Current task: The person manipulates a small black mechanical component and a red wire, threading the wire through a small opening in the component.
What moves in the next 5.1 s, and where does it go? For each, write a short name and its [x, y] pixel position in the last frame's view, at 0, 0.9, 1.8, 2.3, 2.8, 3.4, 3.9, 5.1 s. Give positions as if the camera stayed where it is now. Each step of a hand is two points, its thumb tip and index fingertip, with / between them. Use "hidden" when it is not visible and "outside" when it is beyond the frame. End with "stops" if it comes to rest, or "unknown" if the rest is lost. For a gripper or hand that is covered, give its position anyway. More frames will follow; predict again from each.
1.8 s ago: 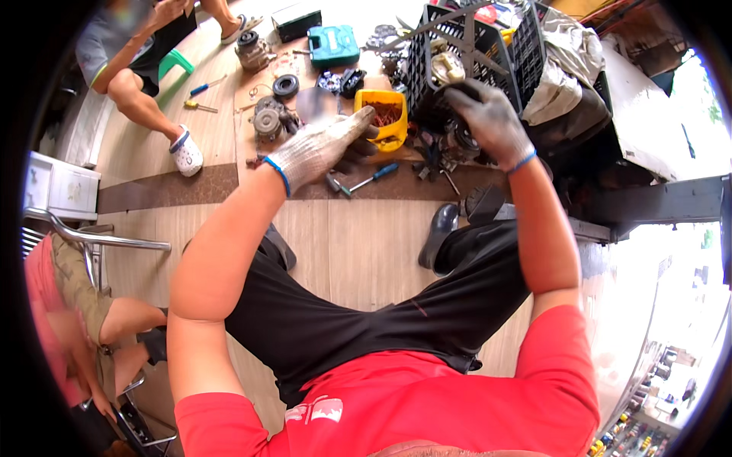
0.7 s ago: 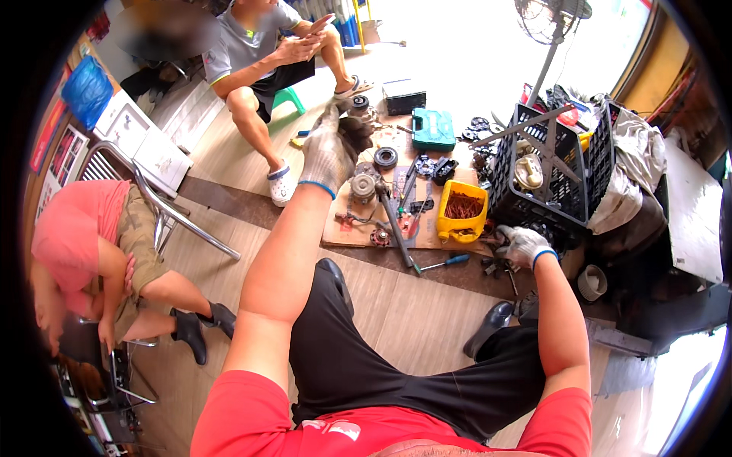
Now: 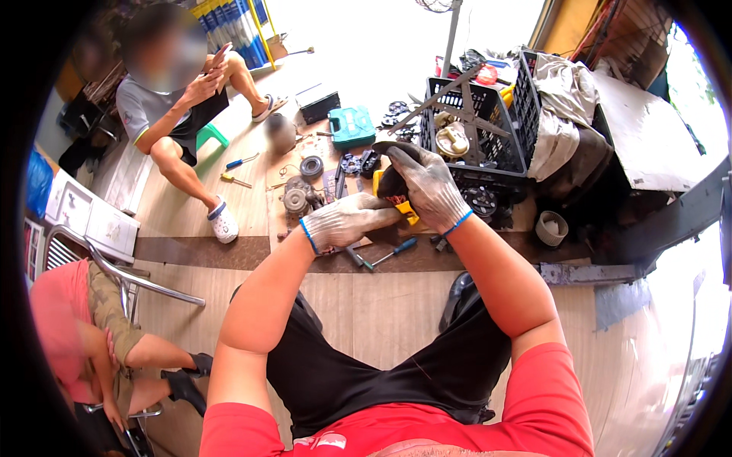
thin red copper wire: [389, 200] [368, 173] [334, 163] [365, 181] [342, 167] [341, 169] [349, 171] [343, 179]
left hand: [395, 218]/[396, 219] [355, 157]/[377, 155] [289, 131]/[306, 130] [350, 173]/[358, 181] [337, 167]/[341, 163] [331, 150]/[348, 150] [331, 152]/[349, 156] [329, 153]/[351, 158]
right hand: [390, 154]/[380, 152] [366, 200]/[354, 196] [357, 200]/[359, 199] [373, 174]/[379, 167] [350, 185]/[350, 183] [350, 199]/[347, 196] [373, 198]/[374, 194] [367, 211]/[358, 205]

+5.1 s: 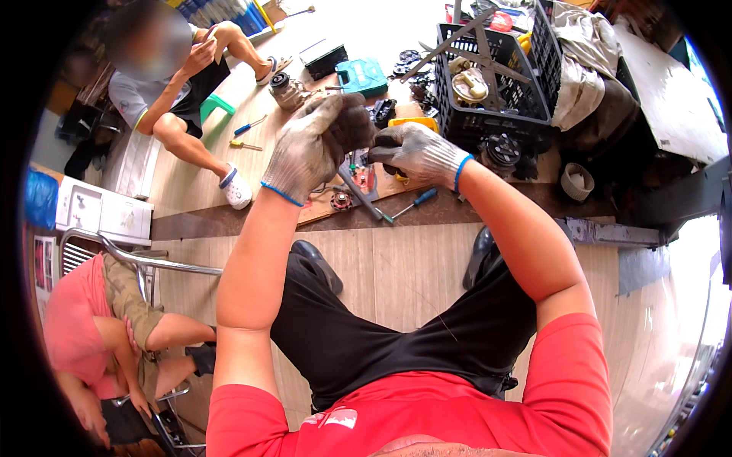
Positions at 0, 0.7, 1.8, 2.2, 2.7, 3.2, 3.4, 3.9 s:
thin red copper wire: [352, 126] [360, 117] [385, 136] [365, 119] [354, 120] [394, 145] [386, 137] [349, 112]
left hand: [333, 98]/[358, 101] [348, 110]/[363, 109] [381, 132]/[391, 139] [354, 113]/[371, 115] [330, 98]/[359, 95] [385, 139]/[399, 147] [379, 133]/[392, 137] [321, 96]/[348, 88]
right hand: [381, 159]/[372, 153] [375, 136]/[374, 130] [394, 126]/[402, 115] [374, 142]/[373, 138] [369, 158]/[368, 154] [402, 129]/[405, 119] [392, 127]/[403, 121] [374, 154]/[371, 154]

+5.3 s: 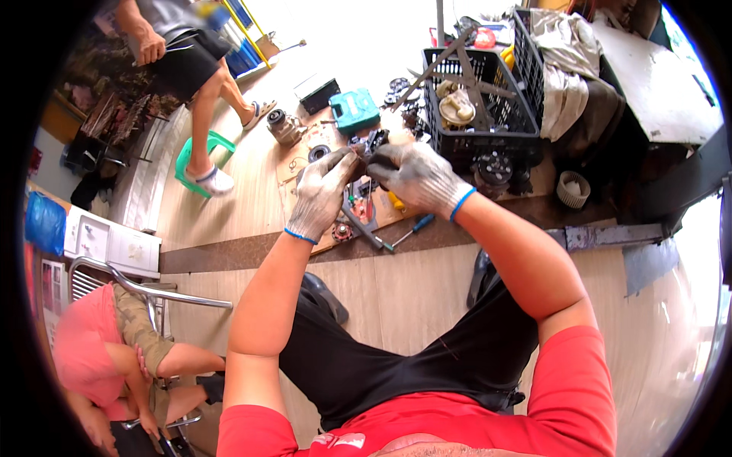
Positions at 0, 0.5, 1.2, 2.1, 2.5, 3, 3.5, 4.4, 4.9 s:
thin red copper wire: [360, 157] [351, 155] [345, 153] [327, 141] [326, 149] [364, 169] [375, 166] [330, 153] [371, 181]
left hand: [350, 162]/[357, 150] [326, 141]/[344, 132] [308, 133]/[328, 129] [300, 127]/[323, 118] [293, 136]/[321, 126] [350, 167]/[373, 170] [371, 169]/[381, 172] [304, 137]/[330, 128] [363, 175]/[378, 186]
right hand: [371, 170]/[377, 165] [369, 178]/[369, 170] [356, 180]/[357, 173] [367, 173]/[369, 167] [362, 180]/[363, 174] [388, 170]/[390, 160] [381, 163]/[388, 152] [358, 187]/[356, 183] [386, 171]/[386, 161]

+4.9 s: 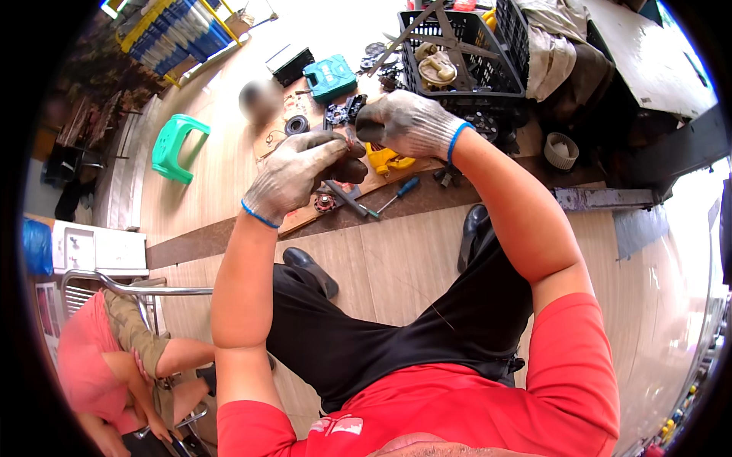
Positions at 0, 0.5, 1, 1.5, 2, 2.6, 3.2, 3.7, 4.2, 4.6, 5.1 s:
thin red copper wire: [348, 145] [346, 130] [307, 118] [325, 132] [351, 134] [307, 118] [312, 138] [340, 133] [317, 124] [299, 132] [300, 129]
left hand: [339, 139]/[356, 149] [338, 125]/[349, 129] [284, 107]/[304, 94] [309, 120]/[336, 124] [347, 138]/[354, 138] [282, 105]/[306, 94] [295, 118]/[329, 121] [336, 138]/[345, 136] [302, 106]/[315, 99] [271, 106]/[290, 98] [271, 106]/[293, 97]
right hand: [363, 133]/[363, 123] [350, 122]/[363, 115] [330, 148]/[331, 142] [362, 145]/[360, 135] [358, 118]/[365, 108] [332, 150]/[328, 148] [352, 145]/[349, 136] [350, 127]/[357, 117] [325, 147]/[333, 141] [325, 154]/[322, 145] [324, 152]/[323, 146]

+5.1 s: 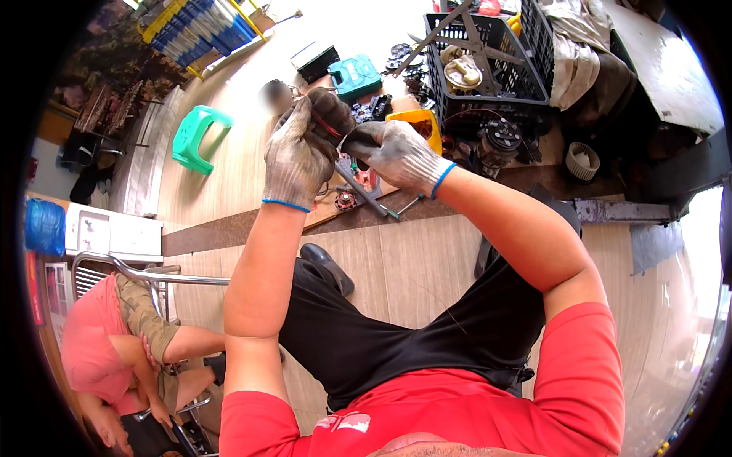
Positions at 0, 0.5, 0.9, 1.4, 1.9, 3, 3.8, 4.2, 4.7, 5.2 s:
thin red copper wire: [326, 126] [364, 149] [366, 128] [333, 110] [318, 111] [346, 113] [321, 121] [363, 148] [341, 110] [332, 115]
left hand: [297, 101]/[320, 93] [358, 152]/[372, 146] [363, 140]/[365, 133] [311, 102]/[327, 91] [287, 101]/[312, 85] [344, 123]/[345, 115] [296, 103]/[323, 90] [355, 148]/[369, 148] [333, 115]/[344, 109] [307, 100]/[331, 91]
right hand: [349, 150]/[348, 144] [381, 128]/[387, 122] [372, 118]/[379, 108] [351, 133]/[355, 130] [346, 143]/[347, 137] [364, 121]/[371, 114] [350, 148]/[348, 136] [384, 116]/[375, 112] [357, 137]/[357, 131] [362, 153]/[352, 149]

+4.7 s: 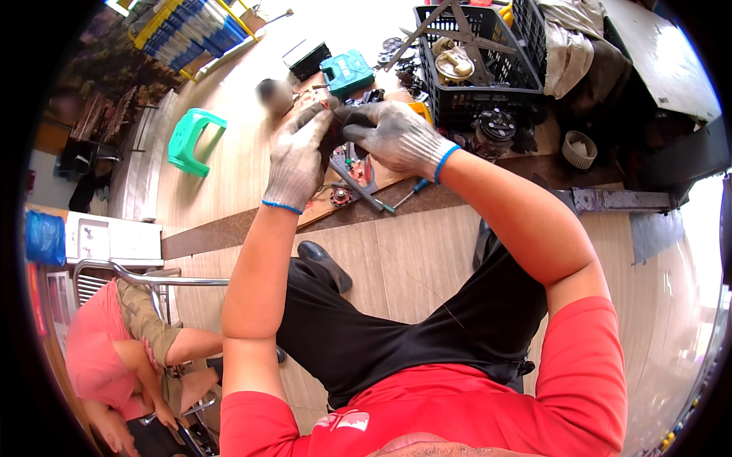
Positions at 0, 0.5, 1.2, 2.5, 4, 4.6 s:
thin red copper wire: [327, 107] [318, 113] [335, 133] [308, 113] [310, 113] [323, 117]
left hand: [320, 113]/[331, 106] [292, 99]/[316, 88] [327, 122]/[350, 127] [278, 102]/[307, 85] [281, 102]/[308, 86] [308, 120]/[327, 119]
right hand: [343, 133]/[344, 127] [350, 149]/[340, 146] [380, 121]/[378, 118] [339, 145]/[338, 138] [340, 145]/[338, 135] [363, 131]/[364, 131]

